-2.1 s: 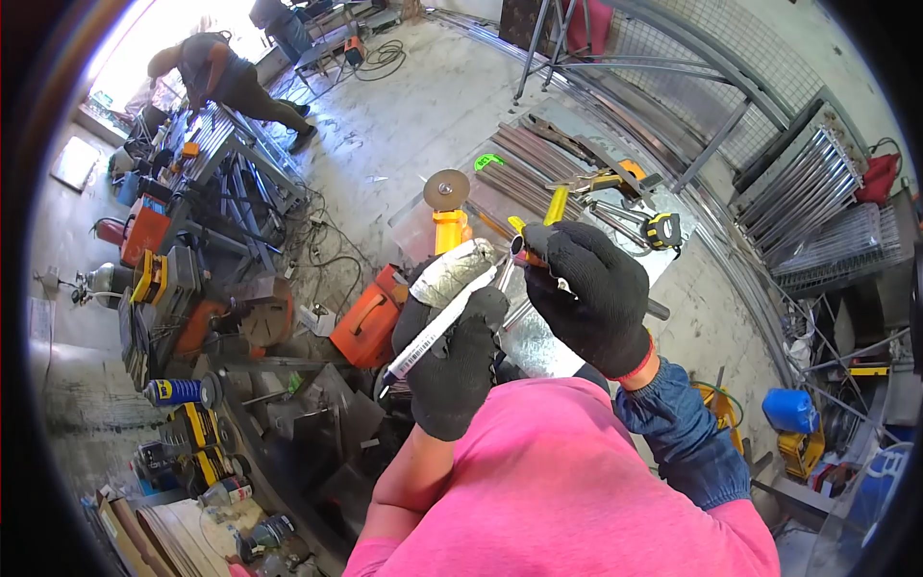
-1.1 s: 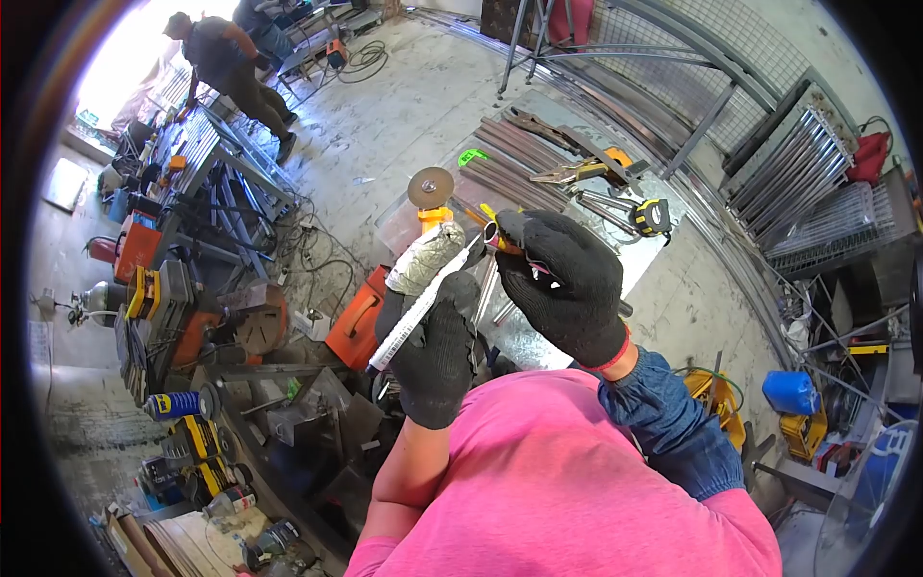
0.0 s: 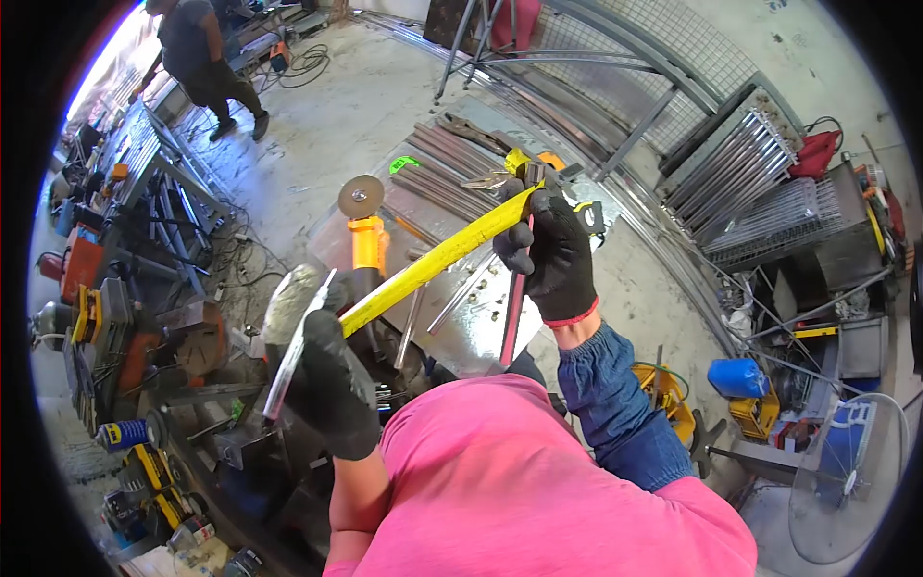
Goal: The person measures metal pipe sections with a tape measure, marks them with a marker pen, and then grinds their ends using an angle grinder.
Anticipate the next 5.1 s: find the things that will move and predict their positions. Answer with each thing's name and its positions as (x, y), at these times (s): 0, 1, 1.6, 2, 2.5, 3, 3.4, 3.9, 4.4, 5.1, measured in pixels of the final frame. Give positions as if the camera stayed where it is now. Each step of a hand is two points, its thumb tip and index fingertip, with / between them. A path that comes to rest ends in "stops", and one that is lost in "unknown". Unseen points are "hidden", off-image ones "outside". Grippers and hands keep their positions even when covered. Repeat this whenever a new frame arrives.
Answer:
white marker pen: (296, 351) (387, 314) (372, 308) (370, 304) (357, 331) (406, 323) (411, 325) (404, 331) (391, 330) (383, 342)
short steel pipe: (518, 288) (517, 293) (515, 297) (512, 298) (485, 232) (483, 263) (479, 265) (479, 266) (456, 240) (481, 294)
yellow measuring tape strip: (433, 263) (451, 254) (442, 254) (438, 252) (474, 222) (469, 196) (469, 194) (431, 202) (450, 233) (448, 249)
left hand: (326, 314)/(305, 292) (411, 292)/(407, 257) (398, 283)/(395, 253) (394, 281)/(391, 252) (372, 302)/(366, 266) (440, 295)/(413, 259) (436, 296)/(406, 257) (432, 294)/(409, 259) (429, 289)/(410, 262) (415, 303)/(397, 271)
right hand: (542, 196)/(516, 180) (535, 205)/(512, 183) (530, 211)/(508, 189) (529, 211)/(503, 195) (469, 243)/(481, 201) (446, 261)/(449, 218) (441, 266)/(444, 217) (437, 261)/(444, 211) (438, 254)/(443, 210) (469, 239)/(455, 219)

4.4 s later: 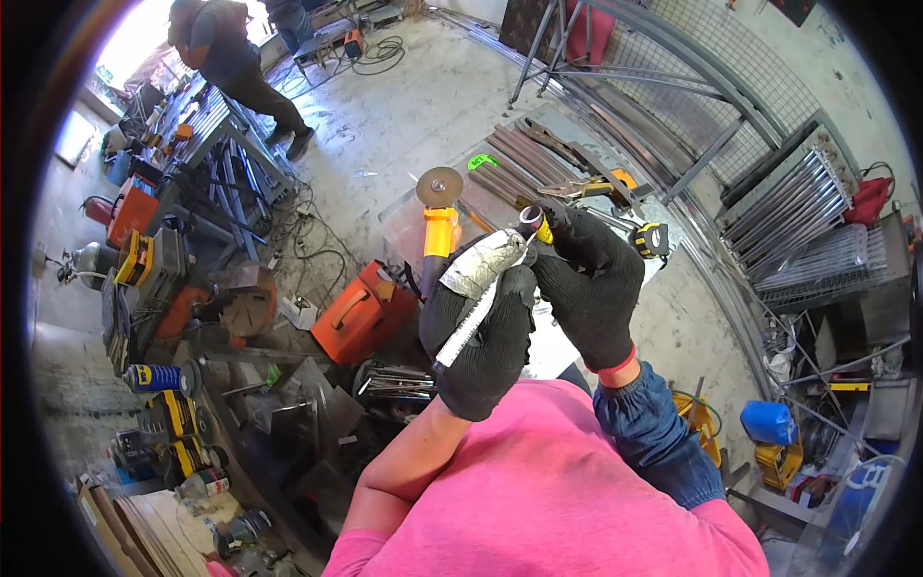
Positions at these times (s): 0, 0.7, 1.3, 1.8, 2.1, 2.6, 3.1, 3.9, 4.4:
white marker pen: (477, 313) (470, 323) (502, 305) (500, 303) (460, 296) (416, 278) (365, 288) (441, 291) (456, 283)
short steel pipe: (548, 238) (563, 293) (562, 301) (561, 301) (566, 298) (568, 288) (556, 243) (573, 300) (557, 276)
yellow measuring tape strip: (544, 231) (537, 247) (417, 311) (417, 311) (523, 262) (492, 196) (404, 232) (491, 267) (489, 263)
left hand: (520, 280)/(507, 251) (507, 290)/(496, 258) (542, 288)/(532, 251) (536, 284)/(529, 251) (492, 268)/(481, 232) (443, 254)/(436, 234) (387, 262)/(400, 257) (480, 278)/(474, 248) (500, 285)/(502, 232)
right hand: (530, 249)/(539, 208) (560, 240)/(546, 219) (565, 242)/(550, 223) (563, 244)/(548, 227) (572, 237)/(559, 218) (555, 244)/(561, 196) (546, 249)/(556, 224) (555, 291)/(547, 249) (557, 263)/(541, 247)

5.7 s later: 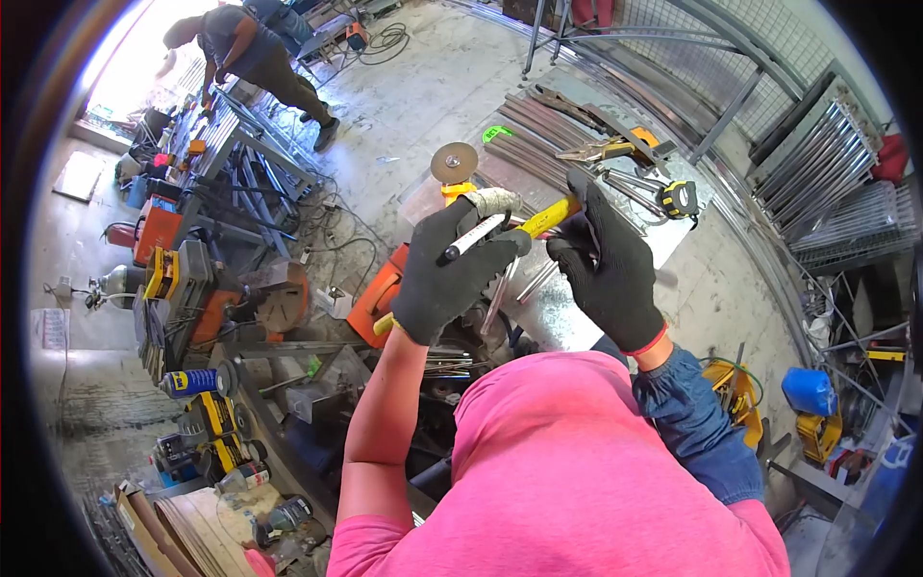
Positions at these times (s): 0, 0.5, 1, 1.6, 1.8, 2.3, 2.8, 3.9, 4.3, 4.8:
white marker pen: (476, 234) (454, 253) (457, 269) (459, 288) (454, 290) (454, 288) (466, 286) (447, 264) (441, 275) (444, 256)
short steel pipe: (570, 242) (587, 245) (588, 251) (586, 258) (582, 259) (595, 255) (588, 259) (601, 257) stops
yellow measuring tape strip: (537, 224) (525, 233) (516, 238) (509, 260) (509, 259) (525, 254) (527, 247) (513, 217) (509, 221) (514, 205)
left hand: (520, 242)/(515, 213) (508, 249)/(500, 203) (510, 258)/(504, 209) (508, 277)/(505, 228) (501, 280)/(500, 232) (503, 278)/(512, 229) (504, 268)/(514, 222) (476, 219)/(476, 176) (478, 225)/(471, 185) (484, 210)/(481, 170)
right hand: (552, 246)/(576, 173) (557, 253)/(559, 222) (554, 256)/(548, 216) (542, 287)/(550, 239) (532, 281)/(546, 237) (539, 273)/(549, 233) (533, 275)/(542, 229) (596, 216)/(574, 231) stops

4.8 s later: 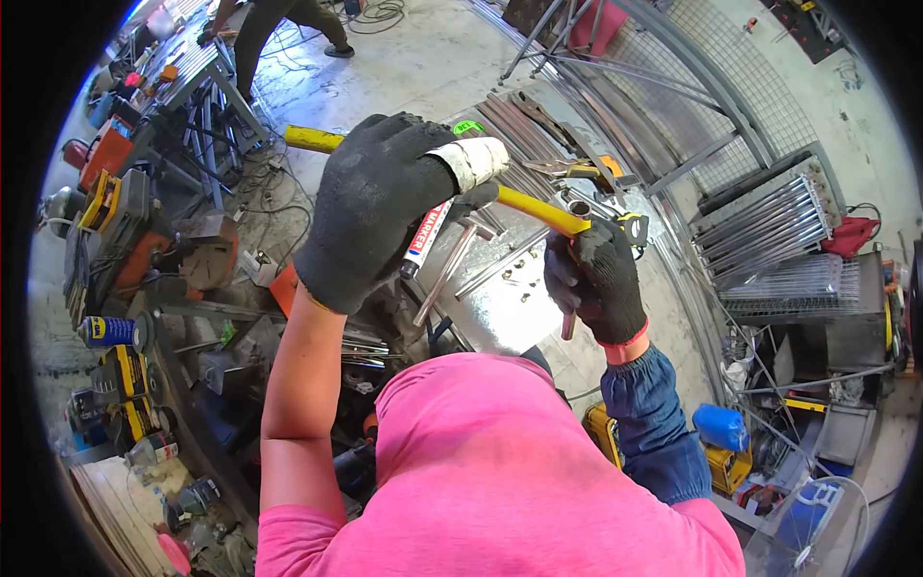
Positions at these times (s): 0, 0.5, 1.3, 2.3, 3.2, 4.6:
white marker pen: (428, 231) (435, 266) (424, 239) (500, 253) (441, 303) (446, 318)
short steel pipe: (574, 271) (573, 276) (570, 281) (562, 278) (597, 271) (602, 283)
yellow measuring tape strip: (508, 196) (517, 210) (504, 205) (372, 175) (435, 168) (446, 181)
left hand: (481, 193)/(494, 152) (475, 217)/(509, 178) (478, 207)/(492, 170) (532, 230)/(535, 177) (484, 272)/(496, 229) (492, 281)/(501, 239)
right hand: (582, 233)/(547, 240) (593, 227)/(553, 240) (589, 233)/(552, 254) (556, 243)/(533, 251) (518, 286)/(533, 251) (525, 292)/(541, 263)

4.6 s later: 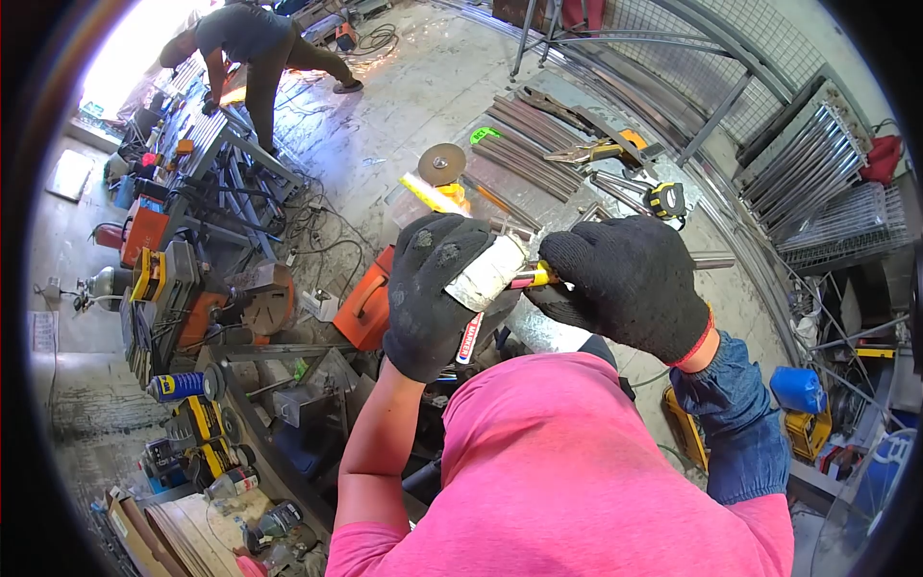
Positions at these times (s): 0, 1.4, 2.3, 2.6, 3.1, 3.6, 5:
white marker pen: (472, 332) (496, 273) (503, 285) (490, 259) (479, 248) (476, 252) (430, 279)
short steel pipe: (620, 270) (592, 287) (587, 284) (586, 284) (586, 286) (587, 284) (619, 230)
yellow measuring tape strip: (444, 203) (375, 213) (360, 238) (363, 231) (504, 230) (502, 233) (491, 224)
left hand: (512, 287)/(507, 248) (527, 246)/(527, 198) (526, 251)/(517, 208) (526, 253)/(510, 208) (512, 257)/(503, 206) (509, 263)/(501, 210) (475, 263)/(469, 226)
right hand: (544, 294)/(555, 261) (590, 223)/(577, 276) (584, 227)/(572, 276) (575, 239)/(572, 281) (564, 250)/(557, 281) (556, 261)/(553, 274) (538, 263)/(564, 241)

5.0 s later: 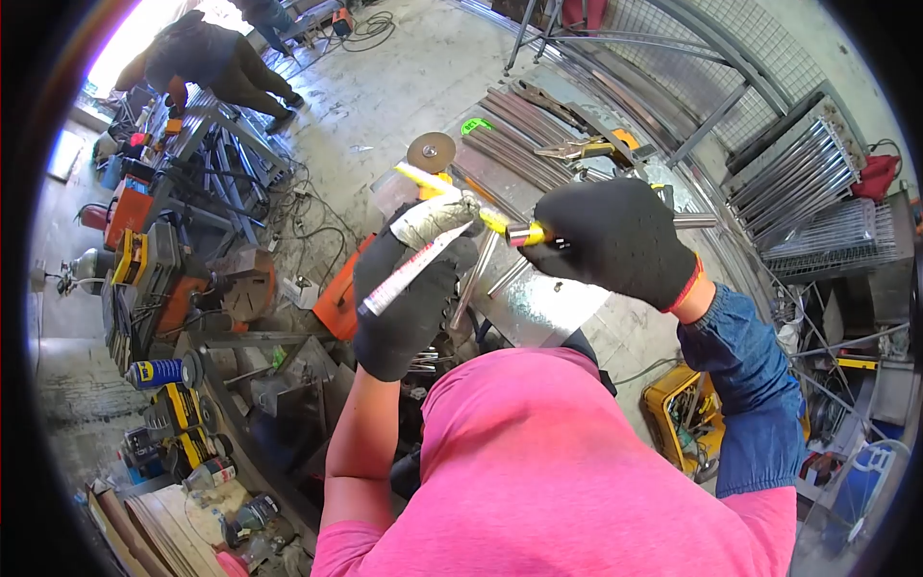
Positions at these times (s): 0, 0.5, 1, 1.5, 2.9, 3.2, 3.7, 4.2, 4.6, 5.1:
white marker pen: (417, 267) (421, 247) (421, 248) (424, 251) (425, 283) (427, 291) (434, 292) (424, 295) (388, 289) (400, 249)
short steel pipe: (613, 226) (616, 221) (616, 221) (616, 223) (539, 222) (538, 226) (542, 229) (543, 228) (552, 233) (552, 249)
yellow measuring tape strip: (483, 213) (454, 184) (455, 183) (452, 184) (430, 185) (446, 154) (450, 154) (441, 154) (493, 206) (467, 218)
left hand: (464, 252)/(460, 214) (486, 238)/(479, 211) (481, 239)/(478, 217) (488, 240)/(483, 217) (473, 250)/(460, 219) (480, 250)/(469, 217) (488, 255)/(479, 223) (480, 252)/(473, 223) (439, 251)/(440, 220) (437, 217)/(430, 184)
right hand: (529, 256)/(557, 234) (525, 257)/(549, 226) (525, 252)/(548, 222) (519, 245)/(540, 222) (503, 225)/(525, 234) (506, 233)/(525, 239) (509, 235)/(527, 248) (507, 234)/(519, 242) (520, 226)/(529, 249) (544, 216)/(519, 206)

